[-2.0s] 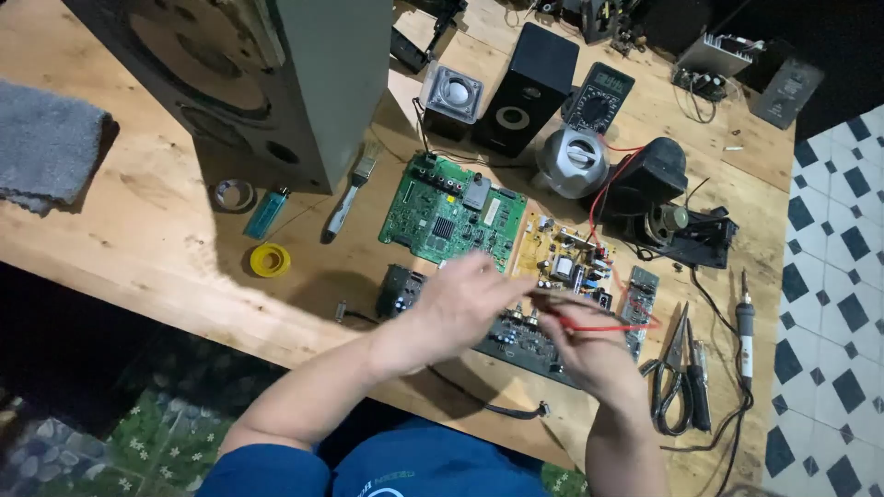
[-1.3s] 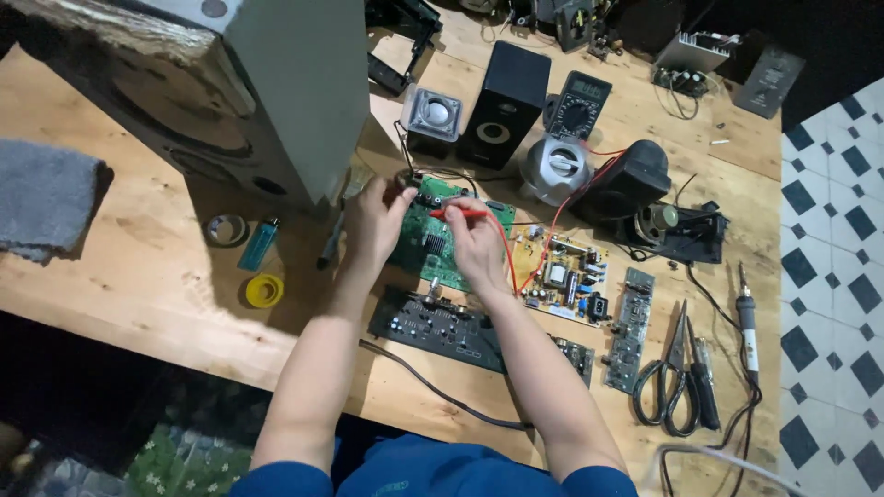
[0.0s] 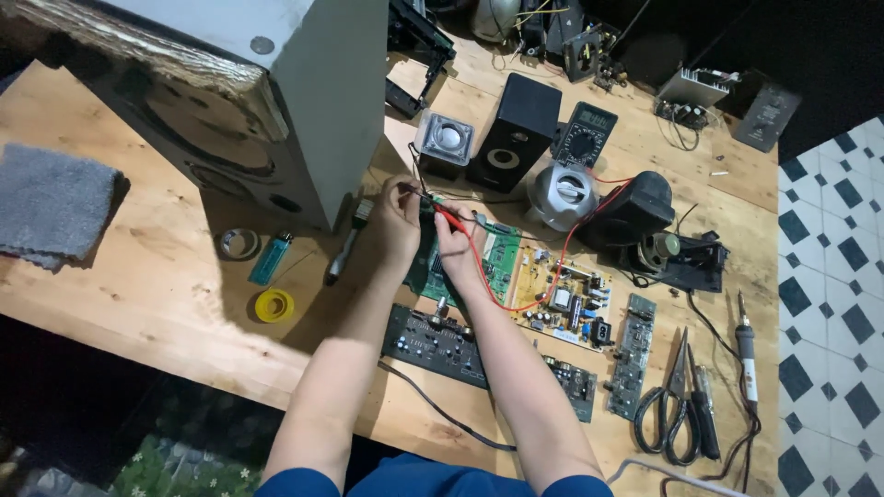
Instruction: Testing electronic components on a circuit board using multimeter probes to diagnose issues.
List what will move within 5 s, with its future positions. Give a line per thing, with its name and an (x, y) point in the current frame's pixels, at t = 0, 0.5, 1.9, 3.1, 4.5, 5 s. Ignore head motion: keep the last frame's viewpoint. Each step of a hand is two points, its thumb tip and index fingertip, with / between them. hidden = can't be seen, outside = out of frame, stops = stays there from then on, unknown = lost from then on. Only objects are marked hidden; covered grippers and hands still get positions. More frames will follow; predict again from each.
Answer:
red multimeter probe: (450, 218) (451, 219) (461, 224) (461, 229) (472, 226) (479, 239)
black multimeter probe: (413, 191) (415, 207) (406, 211) (415, 225) (426, 227) (431, 231)
left hand: (415, 188)/(413, 181) (424, 199)/(417, 192) (401, 208)/(397, 197) (418, 219)/(416, 208) (435, 226)/(424, 221) (448, 225)/(437, 219)
right hand: (440, 212)/(442, 204) (437, 213)/(439, 205) (454, 208)/(447, 216) (456, 224)/(455, 223) (470, 223)/(471, 223) (470, 236)/(479, 232)

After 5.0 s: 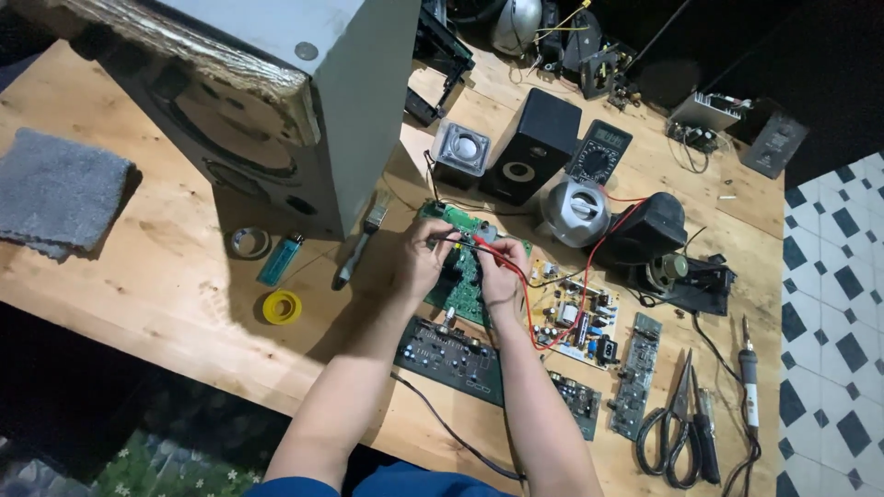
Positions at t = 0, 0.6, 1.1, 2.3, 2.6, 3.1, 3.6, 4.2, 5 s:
red multimeter probe: (490, 250) (485, 249) (494, 253) (468, 254) (458, 251) (453, 253) (452, 253) (483, 256) (474, 254)
black multimeter probe: (443, 239) (443, 240) (451, 247) (416, 241) (412, 239) (414, 240) (415, 244) (430, 248) (431, 247)
left hand: (461, 234)/(451, 227) (461, 233)/(450, 228) (467, 240)/(462, 233) (422, 232)/(416, 224) (422, 233)/(416, 226) (418, 234)/(412, 228) (420, 233)/(414, 227) (434, 244)/(432, 236) (439, 244)/(439, 236)
right hand: (482, 246)/(491, 243) (480, 246)/(486, 242) (488, 249)/(493, 245) (464, 257)/(468, 251) (449, 255)/(450, 246) (443, 252)/(442, 241) (444, 253)/(443, 241) (478, 250)/(482, 251) (469, 256)/(469, 248)

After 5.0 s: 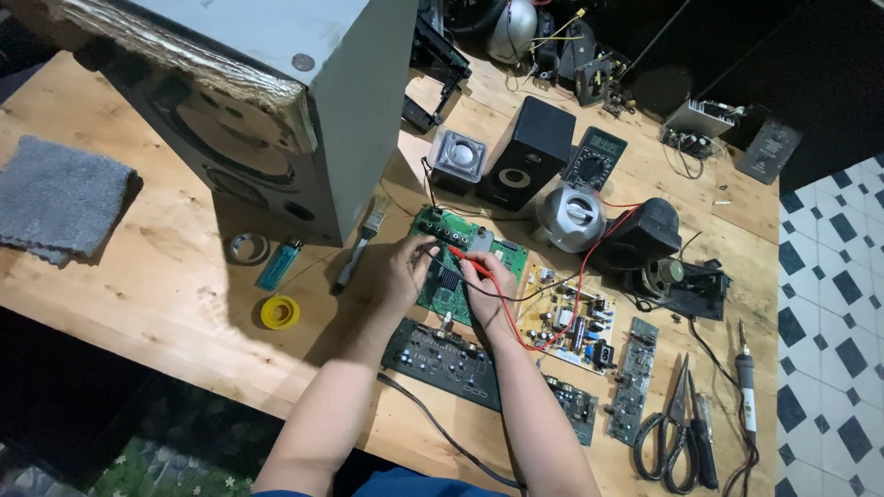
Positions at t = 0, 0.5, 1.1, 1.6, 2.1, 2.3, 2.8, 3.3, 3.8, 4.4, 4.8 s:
red multimeter probe: (470, 260) (473, 260) (478, 262) (487, 264) (486, 264) (485, 264) (479, 263) (490, 264) (488, 271) (501, 269) (499, 272)
black multimeter probe: (427, 253) (427, 255) (436, 258) (437, 259) (441, 259) (438, 257) (437, 256) (441, 257) (448, 254) (447, 261) (451, 262)
left hand: (435, 250)/(435, 241) (438, 253)/(438, 241) (444, 257)/(443, 246) (445, 260)/(444, 251) (449, 262)/(450, 254) (445, 260)/(445, 252) (441, 256)/(441, 249) (450, 256)/(452, 249) (453, 257)/(453, 249) (461, 265)/(462, 254) (462, 266)/(464, 258)
right hand: (465, 261)/(465, 254) (469, 259)/(470, 255) (476, 261)/(475, 259) (491, 259)/(487, 258) (488, 262)/(484, 261) (485, 263)/(482, 259) (476, 260)/(474, 257) (481, 267)/(489, 258) (479, 271)/(481, 262) (494, 266)/(495, 260) (494, 269)/(494, 264)

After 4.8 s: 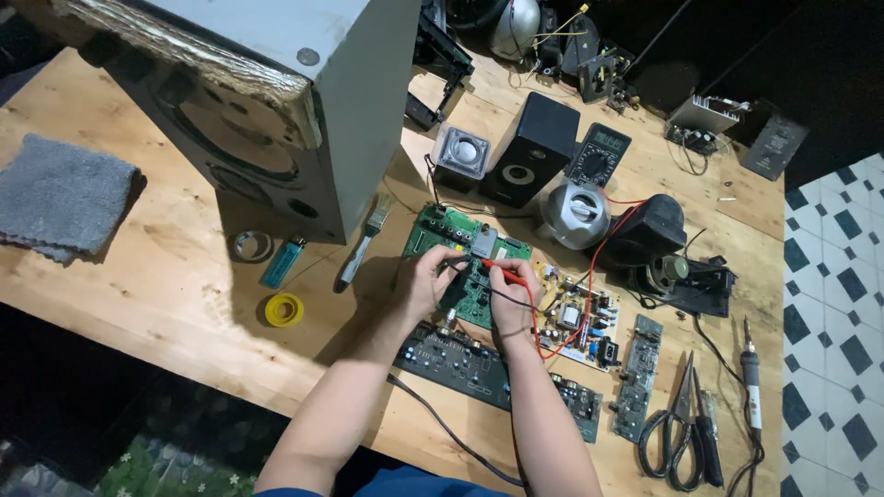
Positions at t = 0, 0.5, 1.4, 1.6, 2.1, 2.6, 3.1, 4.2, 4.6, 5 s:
red multimeter probe: (501, 271) (497, 273) (491, 275) (488, 272) (460, 255) (460, 259) (452, 259) (462, 265) (464, 271) (481, 273)
black multimeter probe: (453, 261) (453, 261) (441, 253) (427, 241) (419, 237) (418, 240) (423, 242) (449, 249) (453, 253) (474, 255)
left hand: (465, 264)/(466, 256) (464, 264)/(465, 258) (450, 258)/(450, 249) (428, 244)/(431, 233) (419, 235)/(418, 228) (417, 237)/(417, 229) (421, 239)/(417, 230) (439, 252)/(444, 243) (435, 254)/(437, 257) (296, 244)/(299, 216)
right hand: (497, 268)/(497, 262) (491, 268)/(489, 266) (481, 270)/(482, 268) (478, 271)/(481, 266) (438, 247)/(440, 240) (437, 251)/(441, 242) (435, 253)/(437, 245) (443, 256)/(445, 244) (446, 255)/(447, 239) (469, 252)/(468, 243)

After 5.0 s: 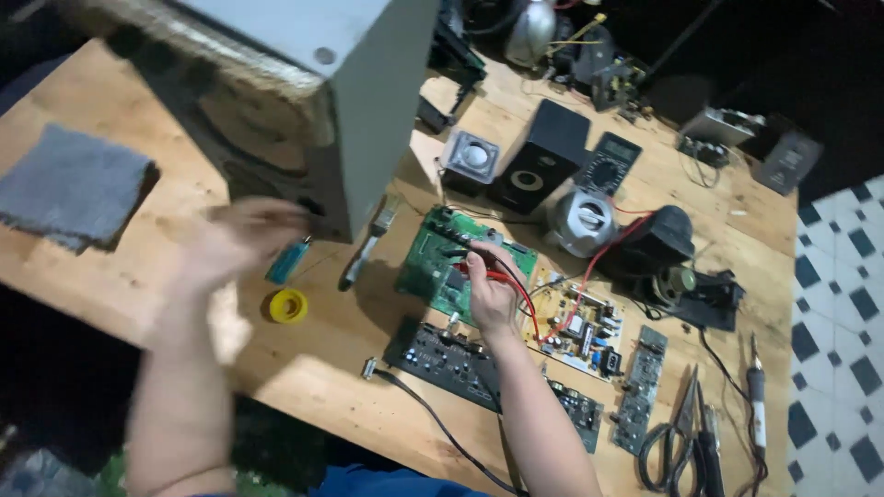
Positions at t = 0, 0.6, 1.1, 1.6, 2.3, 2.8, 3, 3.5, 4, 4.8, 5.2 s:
red multimeter probe: (483, 273) (502, 277) (499, 280) (504, 299) (506, 303) (508, 309) (506, 306) (507, 290) (491, 265) (476, 258) (465, 263)
black multimeter probe: (477, 255) (490, 256) (486, 259) (487, 278) (491, 283) (494, 291) (494, 286) (482, 274) (445, 266) (419, 242) (418, 245)
grey cloth: (75, 186) (62, 167) (220, 345) (350, 413) (355, 428) (349, 421) (343, 421) (338, 402) stops
left hand: (299, 241)/(303, 213) (83, 213)/(74, 193) (220, 404)/(232, 383) (383, 488)/(414, 462) (345, 404)/(344, 362) (339, 387)/(343, 349) (394, 361)/(394, 343) (455, 279)/(467, 272) (436, 266)/(439, 262) (427, 243)/(424, 237) (426, 249)/(421, 244)
right hand: (472, 252)/(471, 243) (497, 259)/(495, 249) (493, 264)/(492, 254) (499, 281)/(497, 271) (499, 287)/(497, 275) (498, 292)/(495, 283) (499, 290)/(495, 281) (501, 272)/(500, 266) (494, 246)/(478, 261) (460, 255)/(465, 247) (449, 257)/(451, 252)

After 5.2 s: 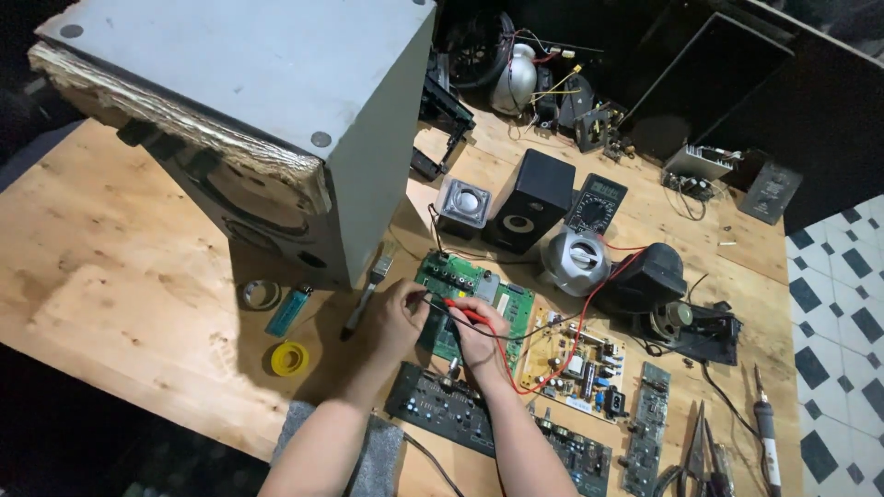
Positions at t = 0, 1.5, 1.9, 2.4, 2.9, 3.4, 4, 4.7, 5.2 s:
black multimeter probe: (420, 295) (422, 292) (402, 289) (409, 286) (414, 292) stops
left hand: (428, 299)/(423, 294) (433, 295)/(427, 292) (415, 282)/(413, 288) (415, 286)/(408, 285) (420, 289)/(410, 290) (416, 289)/(410, 290) (422, 290)/(415, 291) stops

